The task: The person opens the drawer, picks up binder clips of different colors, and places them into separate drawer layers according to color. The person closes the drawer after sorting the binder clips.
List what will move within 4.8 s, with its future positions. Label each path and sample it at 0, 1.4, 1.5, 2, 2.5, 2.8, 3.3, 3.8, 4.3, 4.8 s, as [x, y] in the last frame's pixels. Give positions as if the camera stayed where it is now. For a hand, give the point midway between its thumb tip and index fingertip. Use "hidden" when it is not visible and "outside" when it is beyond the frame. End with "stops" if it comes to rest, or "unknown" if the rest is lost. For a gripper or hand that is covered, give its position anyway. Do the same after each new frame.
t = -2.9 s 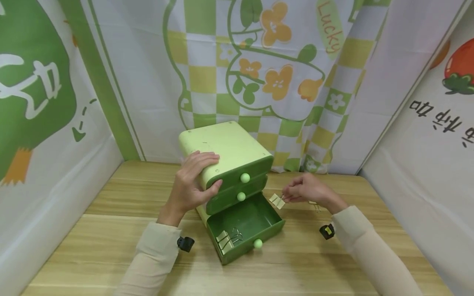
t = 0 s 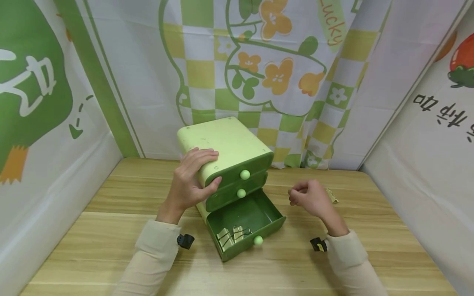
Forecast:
gold binder clip: hidden [312, 198] [312, 198] [301, 193] [279, 198] [265, 208] [250, 225] stops
right hand: [282, 192] [310, 195] [310, 194] [300, 188] [280, 190] [265, 199] [250, 212] [262, 198] [296, 181] [322, 182]

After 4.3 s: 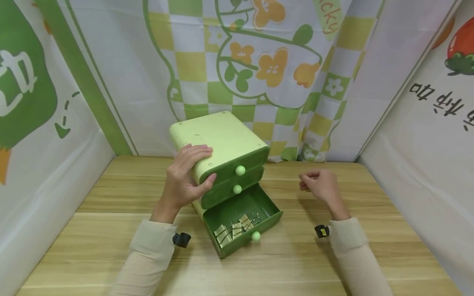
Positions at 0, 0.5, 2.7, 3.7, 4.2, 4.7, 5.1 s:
gold binder clip: [326, 188] [326, 187] [299, 192] [269, 200] [259, 209] [253, 217] [254, 216]
right hand: [292, 175] [319, 176] [299, 183] [270, 190] [259, 199] [258, 199] [258, 206]

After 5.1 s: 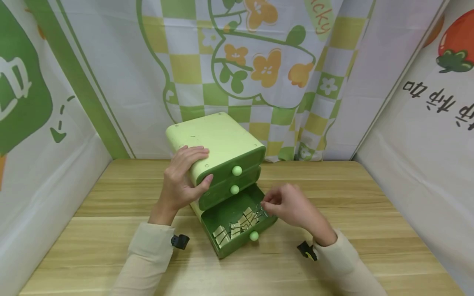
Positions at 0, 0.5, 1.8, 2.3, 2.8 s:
green drawer with round knob: [241, 223] [241, 222] [231, 209] [229, 206] [228, 206]
right hand: [256, 206] [252, 242] [236, 212] [232, 208] [232, 207]

